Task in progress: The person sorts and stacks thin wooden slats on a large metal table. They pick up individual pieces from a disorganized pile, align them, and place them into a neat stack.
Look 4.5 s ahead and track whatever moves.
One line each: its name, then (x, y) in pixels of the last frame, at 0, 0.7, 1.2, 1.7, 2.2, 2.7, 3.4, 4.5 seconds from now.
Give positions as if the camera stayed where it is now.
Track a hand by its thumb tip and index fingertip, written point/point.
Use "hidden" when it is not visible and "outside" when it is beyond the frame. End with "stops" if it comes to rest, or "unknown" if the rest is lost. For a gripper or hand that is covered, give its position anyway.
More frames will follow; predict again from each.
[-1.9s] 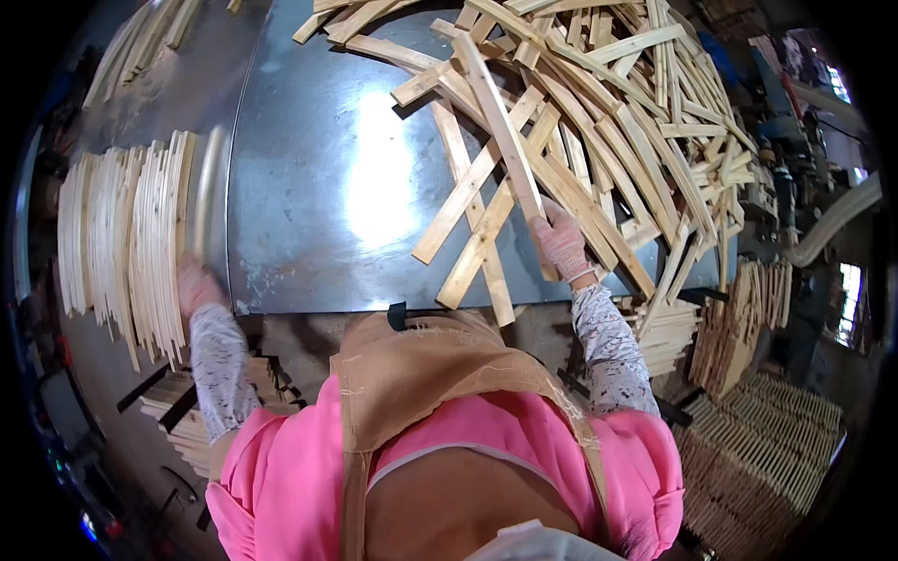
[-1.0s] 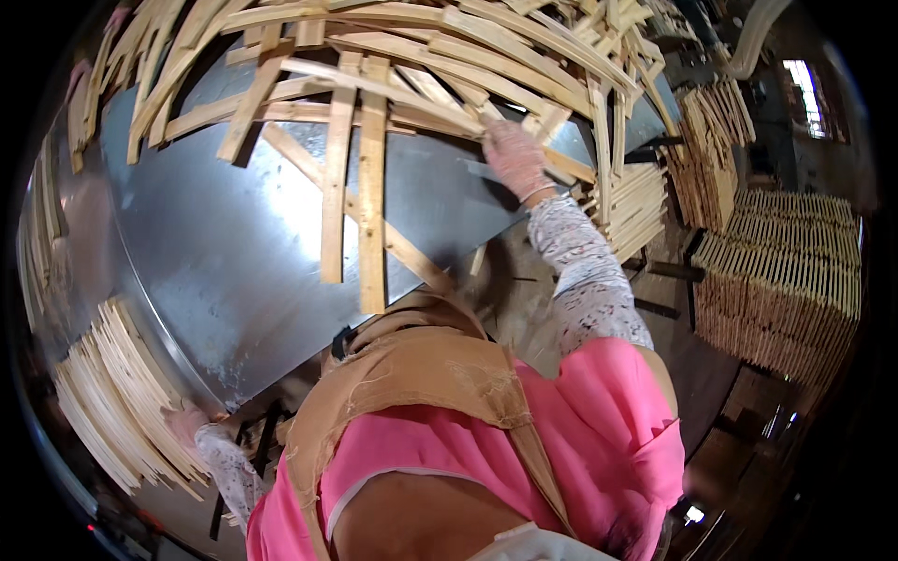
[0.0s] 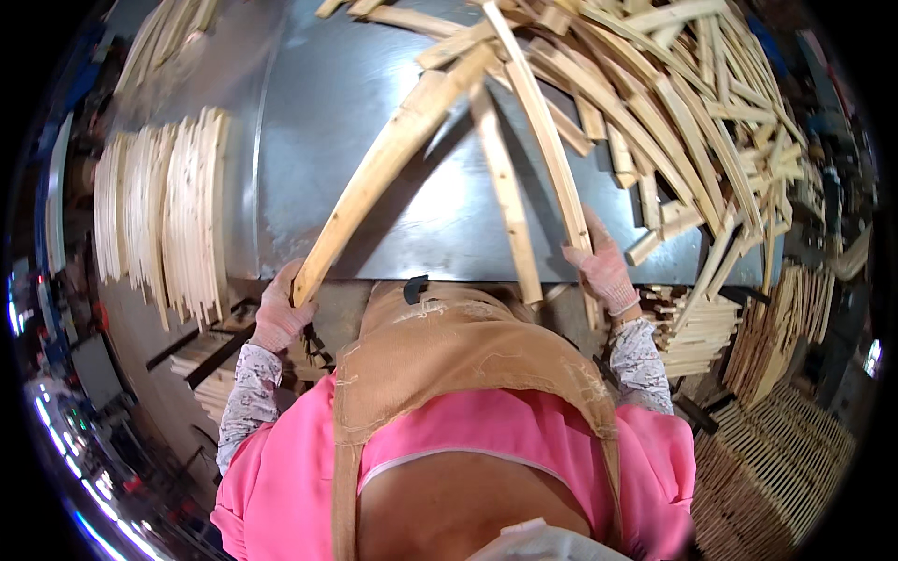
small bunch of curved wooden slats: (547, 147) (290, 170) (244, 183) hidden hidden hidden hidden hidden
pair of knotty wooden slats: (379, 161) (237, 197) (215, 194) hidden hidden hidden hidden hidden
curved wooden slat: (505, 189) (505, 189) (505, 189) (461, 173) (385, 138) (347, 176) (191, 222) hidden
pair of curved wooden slats: (491, 67) (491, 67) (491, 67) (491, 67) (450, 45) (433, 32) (240, 171) hidden
left hand: (313, 298)/(304, 259) (255, 243)/(274, 240) (253, 266)/(237, 254) (418, 205)/(421, 192) (371, 164)/(397, 151) (337, 202)/(365, 185) (212, 261)/(234, 246) (333, 228)/(329, 206)
right hand: (566, 249)/(581, 207) (285, 207)/(290, 184) (268, 233)/(273, 193) (468, 197)/(480, 175) (508, 111)/(509, 83) (488, 82)/(509, 45) (257, 248)/(255, 217) outside

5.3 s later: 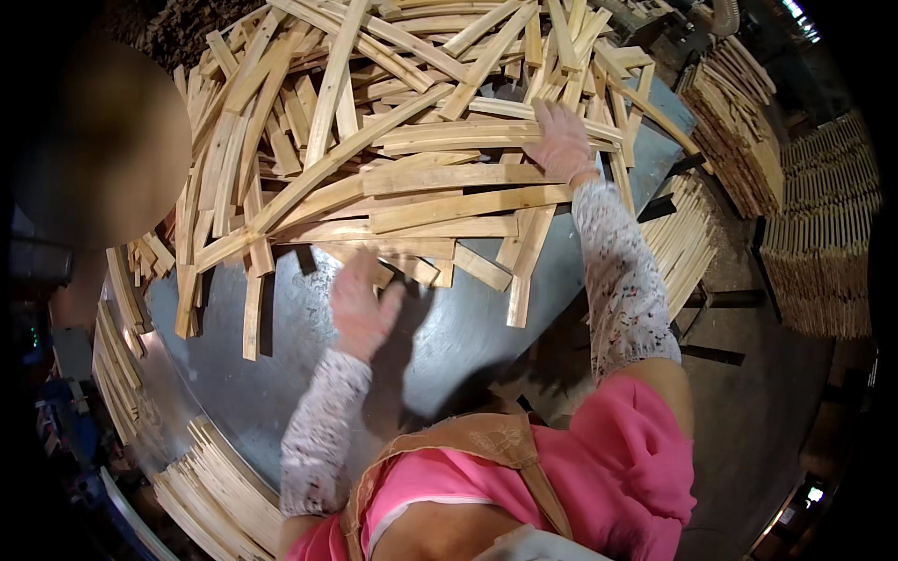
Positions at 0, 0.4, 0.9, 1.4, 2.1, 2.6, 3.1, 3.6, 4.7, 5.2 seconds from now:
small bunch of long wooden slats: (330, 161) (333, 170) (292, 283) (279, 463) (277, 458) (271, 454) (259, 472) hidden hidden hidden
pair of pale wooden slats: (477, 135) (464, 145) (423, 178) (393, 252) (283, 429) (281, 433) (271, 458) hidden hidden hidden
pair of long wooden slats: hidden hidden hidden hidden hidden hidden hidden (383, 232) (300, 412) (289, 438)
small bunch of thin wooden slats: hidden hidden hidden hidden hidden hidden hidden hidden (309, 251) (331, 418)
left hand: (398, 288)/(372, 251) (333, 231)/(293, 189) (304, 364)/(268, 340) (294, 457)/(302, 450) (324, 469)/(302, 448) (334, 481)/(314, 477) (330, 509)/(300, 511) (369, 368)/(330, 348) (341, 442)/(351, 430) (329, 463)/(333, 438)
right hand: (526, 142)/(540, 101) (512, 155)/(520, 113) (504, 196)/(487, 149) (461, 317)/(447, 253) (302, 452)/(296, 430) (323, 470)/(314, 439) (319, 494)/(308, 473) (513, 210)/(507, 176) (367, 240)/(357, 212) (379, 404)/(381, 378)

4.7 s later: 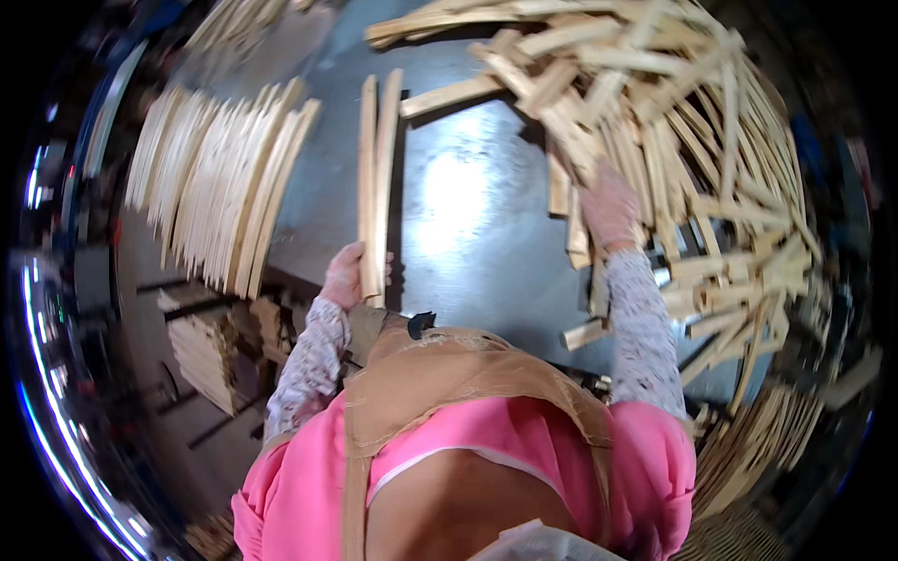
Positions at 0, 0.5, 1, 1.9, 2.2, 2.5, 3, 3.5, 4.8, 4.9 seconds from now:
pair of long wooden slats: (376, 185) (336, 186) (320, 188) (180, 197) (181, 177) hidden hidden hidden hidden hidden
small bunch of thin wooden slats: (568, 133) (416, 221) (330, 192) (256, 205) (254, 205) (254, 205) hidden hidden hidden hidden
knotty wooden slat: hidden hidden hidden hidden hidden (197, 183) (209, 198) (205, 201) (322, 476) (310, 454)
flat wooden slat: hidden hidden hidden hidden hidden hidden (207, 202) (214, 220) stops
pale curved wooden slat: hidden hidden hidden hidden hidden hidden (198, 198) (226, 184) (214, 286) (213, 271)
left hand: (364, 241)/(380, 244) (331, 240)/(355, 229) (313, 244)/(320, 243) (178, 247)/(179, 239) (181, 222)/(177, 215) (194, 230)/(187, 218) (202, 234)/(216, 223) (199, 237)/(218, 239) (328, 453)/(330, 456) (330, 458)/(334, 457)
right hand: (584, 179)/(601, 159) (445, 260)/(463, 249) (344, 211)/(370, 184) (273, 226)/(306, 193) (288, 219)/(322, 188) (287, 215)/(323, 193) (215, 232)/(236, 208) (245, 218)/(273, 196) (254, 297)/(248, 286) (251, 294)/(252, 281)

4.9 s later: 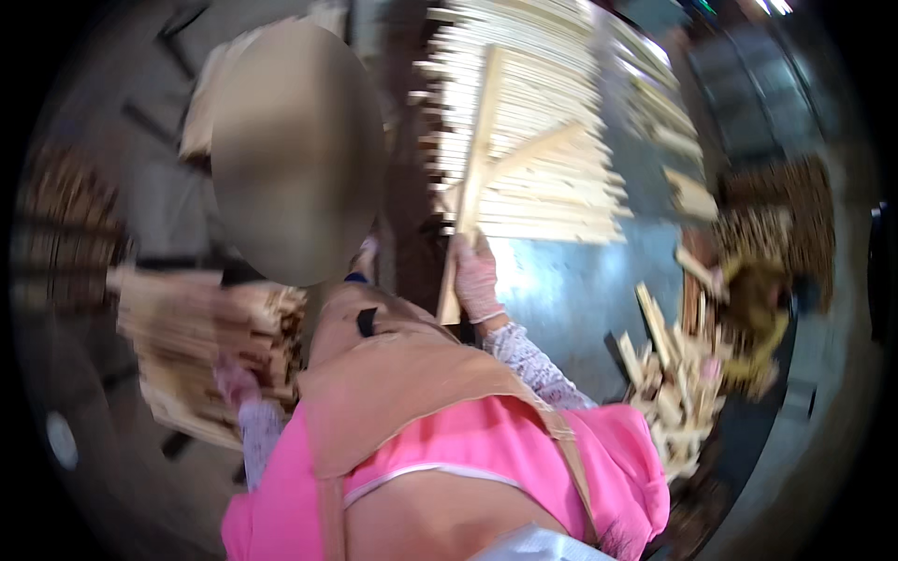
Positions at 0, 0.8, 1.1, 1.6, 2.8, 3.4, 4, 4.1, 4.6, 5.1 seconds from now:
flat wooden slat: (522, 157) (524, 151) (562, 150) (541, 171) (541, 171) (541, 171) (495, 41) (477, 33) (477, 33) hidden
pale curved wooden slat: (474, 175) (547, 187) (597, 153) (598, 316) (717, 294) hidden hidden hidden hidden hidden
wide bundle of aligned wooden slats: (530, 171) (530, 171) (530, 171) (530, 171) (530, 171) (530, 171) (530, 171) (530, 171) (502, 175) (534, 179)
left hand: (222, 350)/(220, 348) (457, 188)/(472, 154) (504, 199)/(519, 157) (523, 244)/(536, 215) (490, 269)/(521, 249) (520, 237)/(528, 209) (471, 53)/(471, 31) (457, 59)/(443, 35) (425, 78)/(425, 77) (431, 123)/(428, 115)
right hand: (456, 240)/(460, 227) (528, 209)/(538, 220) (532, 165)/(541, 172) (549, 358)/(540, 357) (642, 306)/(629, 310) (532, 240)/(546, 266) (520, 235)/(540, 259) (520, 240)/(539, 261) (505, 246)/(516, 261) (549, 251)/(557, 265)

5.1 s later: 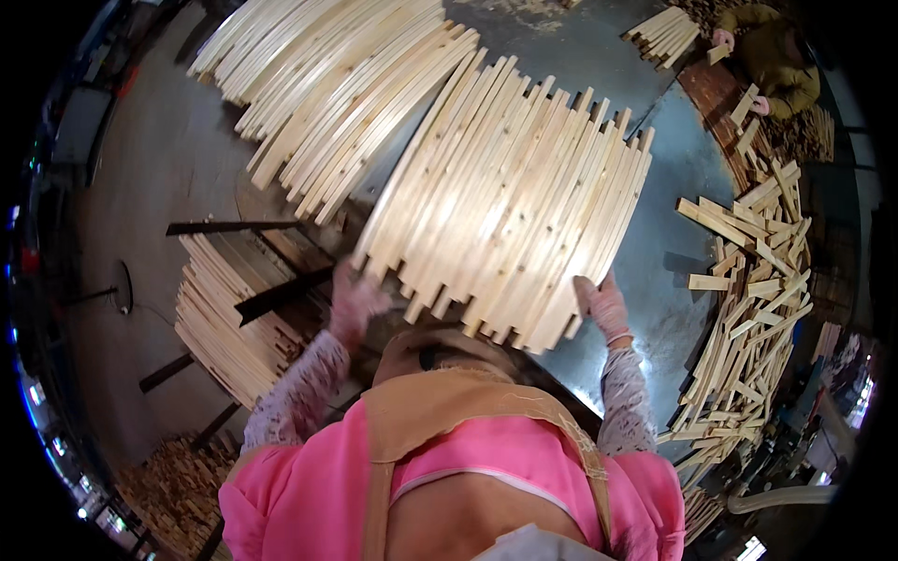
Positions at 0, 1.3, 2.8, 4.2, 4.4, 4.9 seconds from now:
wide bundle of aligned wooden slats: (505, 203) (623, 161) (517, 235) (536, 223) stops
left hand: (373, 281)/(361, 259) (524, 73)/(515, 45) (436, 176)/(427, 151) (416, 216)/(393, 180) (414, 223)/(393, 185) (508, 245)/(504, 200)
right hand: (575, 278)/(590, 263) (732, 202)/(745, 186) (579, 297)/(601, 296) (630, 174)/(639, 160) (626, 142)/(628, 137) (624, 161)/(629, 152)

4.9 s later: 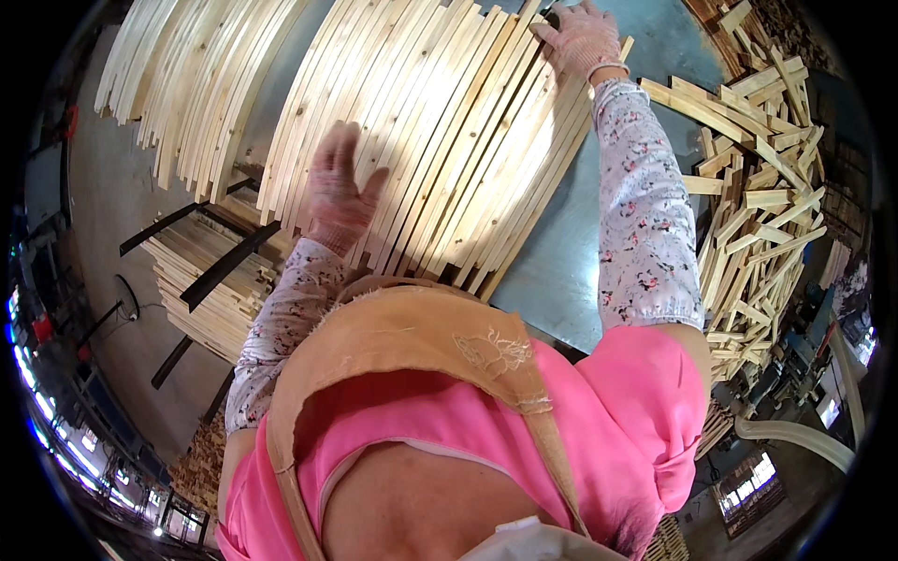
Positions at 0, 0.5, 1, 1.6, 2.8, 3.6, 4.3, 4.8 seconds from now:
long wooden slat: (498, 147) (504, 133) (453, 21) (228, 122) (151, 211) (210, 275) hidden hidden
narrow wooden slat: hidden hidden (534, 128) (209, 210) (200, 198) (351, 114) hidden hidden
left hand: (385, 170)/(355, 125) (459, 193)/(443, 142) (429, 116)/(389, 59) (227, 150)/(212, 126) (217, 282)/(197, 253) (216, 274)/(217, 278) (235, 210)/(213, 193) (317, 110)/(305, 76)
right hand: (543, 37)/(553, 26) (581, 16)/(583, 3) (573, 28)/(562, 36) (250, 158)/(272, 133) (141, 199)/(148, 198) (410, 208)/(444, 180) (601, 133)/(628, 140) (503, 170)/(536, 158)

